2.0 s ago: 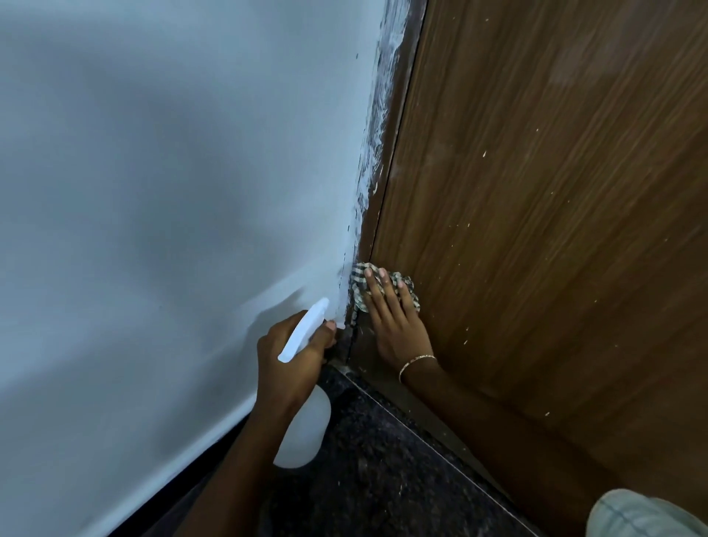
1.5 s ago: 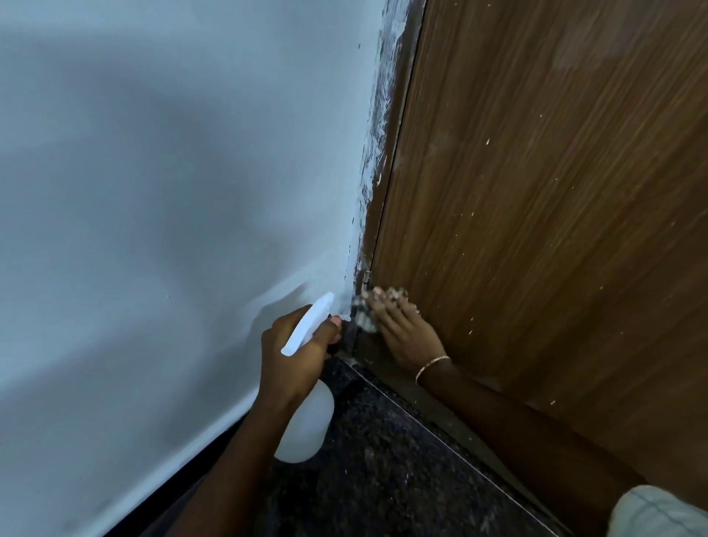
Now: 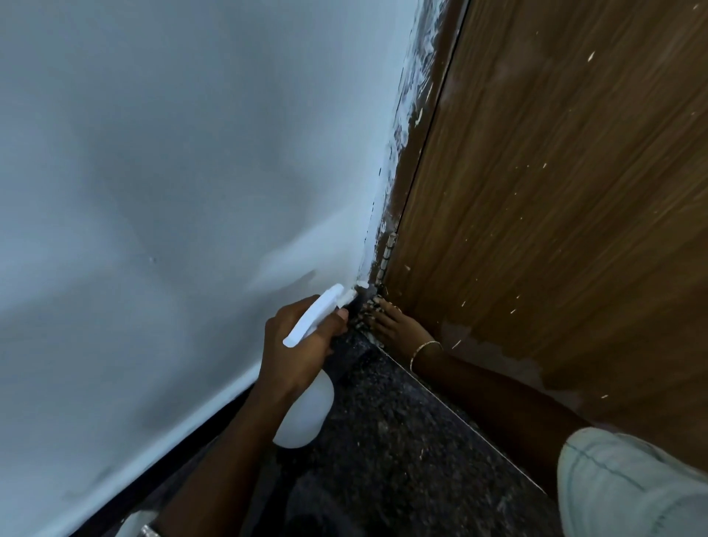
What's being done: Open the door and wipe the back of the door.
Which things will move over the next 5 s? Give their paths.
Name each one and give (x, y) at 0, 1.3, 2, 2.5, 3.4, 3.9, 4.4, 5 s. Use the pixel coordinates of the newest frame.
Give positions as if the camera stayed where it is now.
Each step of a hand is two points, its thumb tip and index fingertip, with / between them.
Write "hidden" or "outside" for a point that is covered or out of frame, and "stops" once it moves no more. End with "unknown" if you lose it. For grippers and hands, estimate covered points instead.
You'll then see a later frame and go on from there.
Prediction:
white spray bottle: (306, 371) (337, 377) (343, 391) (365, 395) (369, 402) (392, 404) (390, 412) (396, 410)
checkered cloth: (373, 317) (406, 306) (417, 360) (477, 403) (438, 365) (529, 455) (446, 388) (523, 332)
left hand: (342, 311)/(333, 295) (377, 315)/(372, 302) (393, 333)/(388, 326) (419, 345)/(404, 315) (414, 354)/(421, 343) (443, 358)/(444, 349) (440, 366)/(443, 357) (443, 368)/(448, 360)
right hand: (384, 341)/(364, 319) (420, 332)/(399, 302) (428, 378)/(405, 351) (496, 434)/(466, 408) (459, 388)/(432, 363) (548, 486)/(514, 452) (462, 408)/(429, 385) (541, 365)/(509, 323)

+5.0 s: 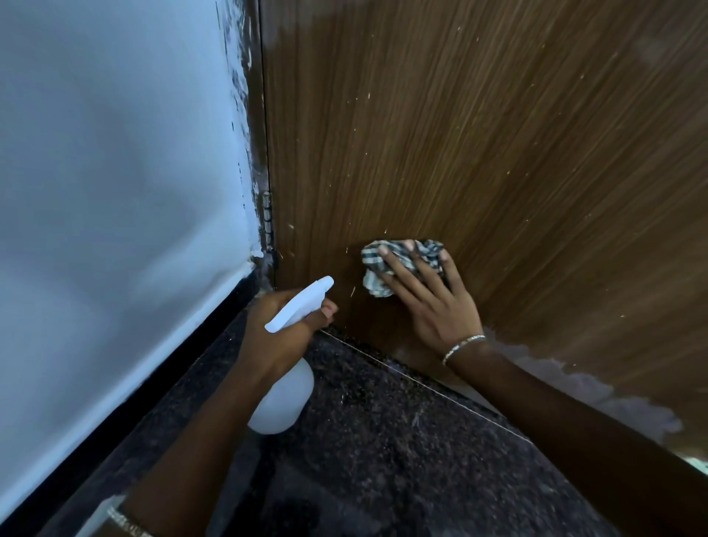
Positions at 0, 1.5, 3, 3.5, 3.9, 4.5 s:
white spray bottle: (288, 360) (340, 368) (369, 381) (397, 381) (404, 389) (435, 397)
checkered cloth: (398, 264) (465, 296) (494, 364) (472, 369) (539, 429) (540, 379)
left hand: (327, 310)/(331, 301) (380, 319)/(384, 316) (420, 329)/(416, 333) (448, 334)/(442, 336) (457, 344)/(448, 347) (489, 355)/(484, 357)
right hand: (418, 289)/(385, 257) (476, 319)/(449, 287) (501, 397)/(486, 358) (495, 399)/(469, 364) (566, 453)/(531, 414) (557, 406)/(525, 372)

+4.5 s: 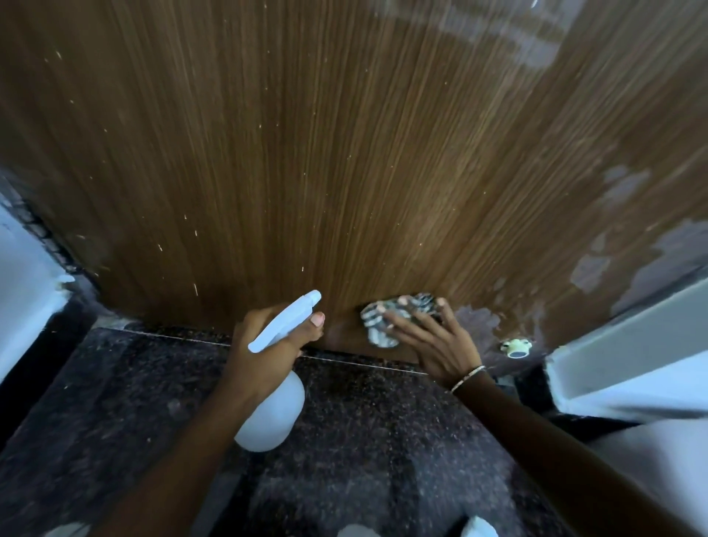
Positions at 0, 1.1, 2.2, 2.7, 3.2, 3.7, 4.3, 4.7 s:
white spray bottle: (275, 374) (321, 370) (355, 372) (385, 367) (398, 362) (409, 374) (428, 381) (435, 377)
checkered cloth: (396, 318) (467, 281) (419, 359) (514, 294) (459, 359) (495, 368) (543, 351) (533, 332)
left hand: (320, 315)/(319, 319) (366, 315)/(363, 316) (406, 320)/(388, 315) (435, 316)/(423, 316) (442, 316)/(435, 317) (458, 332)/(444, 328) (482, 343)/(456, 329) (489, 338)/(455, 324)
right hand: (415, 336)/(381, 316) (470, 306)/(449, 268) (445, 382)/(427, 371) (499, 320)/(511, 279) (460, 382)/(457, 354) (476, 365)/(493, 359) (524, 371)/(555, 345) (503, 359)/(539, 336)

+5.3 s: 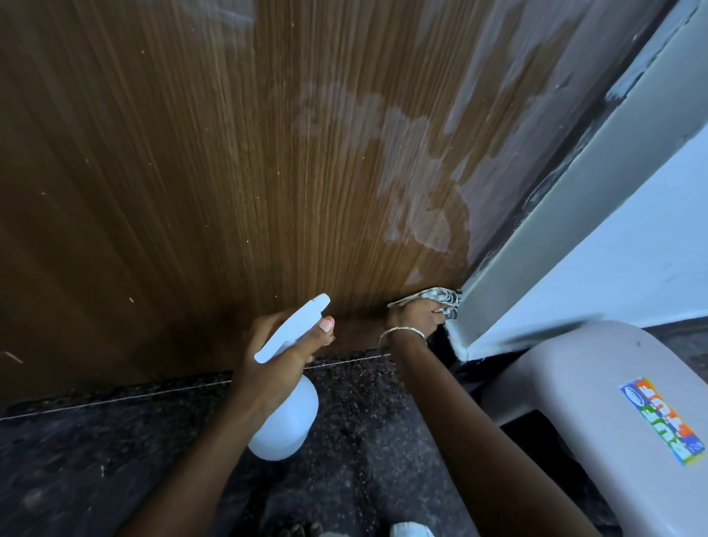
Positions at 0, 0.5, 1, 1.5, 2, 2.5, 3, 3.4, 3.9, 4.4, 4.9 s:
white spray bottle: (287, 380) (305, 374) (301, 367) (303, 369) (295, 364) (296, 364) (299, 356) (296, 329) outside hidden hidden
checkered cloth: (434, 300) (446, 285) (434, 304) (427, 340) (408, 328) (403, 304) (432, 311) (423, 333) (630, 140) hidden hidden
left hand: (328, 324)/(312, 313) (344, 322)/(328, 313) (339, 318)/(320, 312) (346, 318)/(328, 315) (330, 321)/(317, 310) (337, 314)/(330, 307) (342, 300)/(323, 296) (340, 284)/(318, 275) outside unknown
right hand: (398, 306)/(445, 310) (421, 314)/(462, 287) (390, 317)/(433, 314) (417, 334)/(417, 336) (428, 327)/(419, 324) (409, 315)/(411, 301) (397, 320)/(432, 316) (438, 332)/(430, 337) (702, 126)/(631, 102) unknown

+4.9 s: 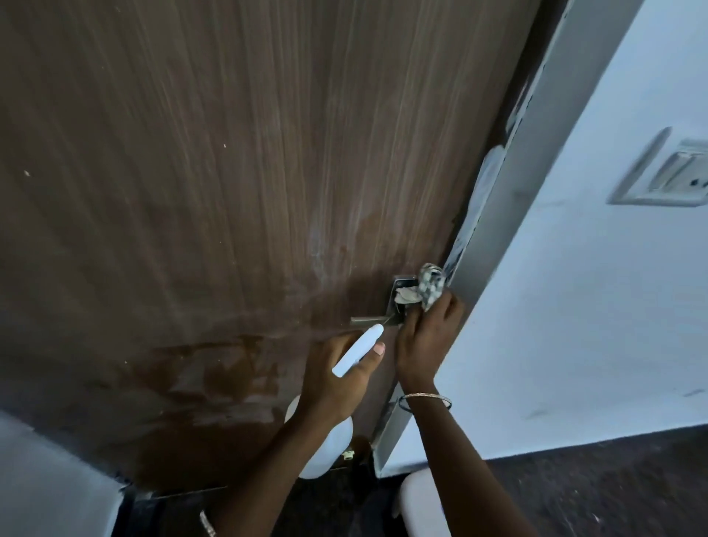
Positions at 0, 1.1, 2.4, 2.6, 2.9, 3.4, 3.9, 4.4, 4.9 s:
white spray bottle: (332, 406) (301, 436) outside outside outside outside outside outside outside
checkered cloth: (425, 288) (403, 370) outside outside outside outside outside outside outside
brown wooden door: (243, 216) (262, 229) (197, 395) (187, 414) (177, 453) outside stops
left hand: (380, 343)/(380, 349) (354, 369)/(344, 377) outside outside outside outside outside outside outside
right hand: (421, 306)/(429, 293) (402, 350)/(429, 356) outside outside outside outside unknown

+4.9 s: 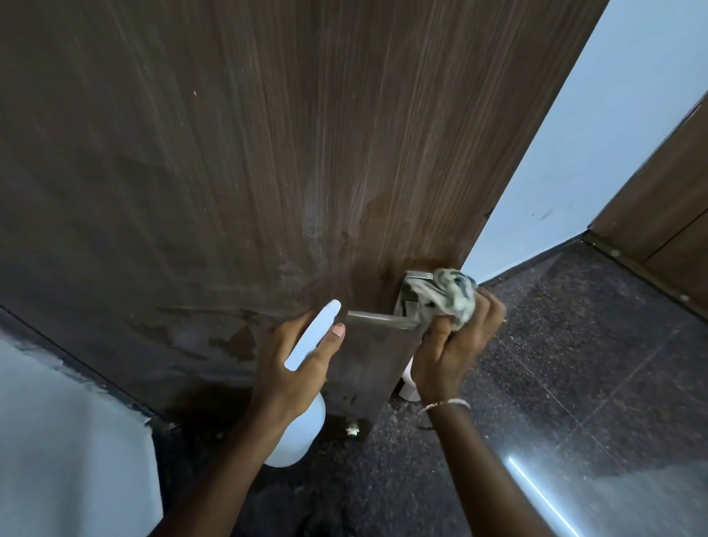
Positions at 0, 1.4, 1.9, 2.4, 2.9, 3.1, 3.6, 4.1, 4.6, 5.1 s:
white spray bottle: (299, 389) (280, 410) (279, 401) (304, 405) (336, 436) (341, 406) (321, 286) (309, 235) (313, 225) (308, 221)
checkered cloth: (444, 297) (375, 309) (378, 300) (441, 314) (440, 352) (433, 320) (407, 240) (388, 205) (386, 198) (384, 199)
brown wooden door: (271, 194) (271, 194) (252, 193) (250, 184) (246, 202) (238, 186) (214, 144) (207, 134) (210, 131) (203, 133)
left hand: (340, 321)/(348, 317) (314, 336)/(312, 327) (312, 333)/(307, 321) (330, 331)/(324, 319) (355, 356)/(344, 346) (359, 331)/(352, 323) (340, 231)/(335, 227) (324, 189)/(320, 191) (328, 181)/(322, 186) (324, 178)/(321, 180)
right hand: (448, 299)/(451, 287) (373, 319)/(380, 289) (368, 286)/(377, 295) (428, 314)/(439, 307) (384, 323)/(379, 303) (384, 306)/(381, 282) (367, 216)/(362, 201) (351, 188)/(343, 171) (349, 199)/(342, 183) (347, 190)/(338, 174)

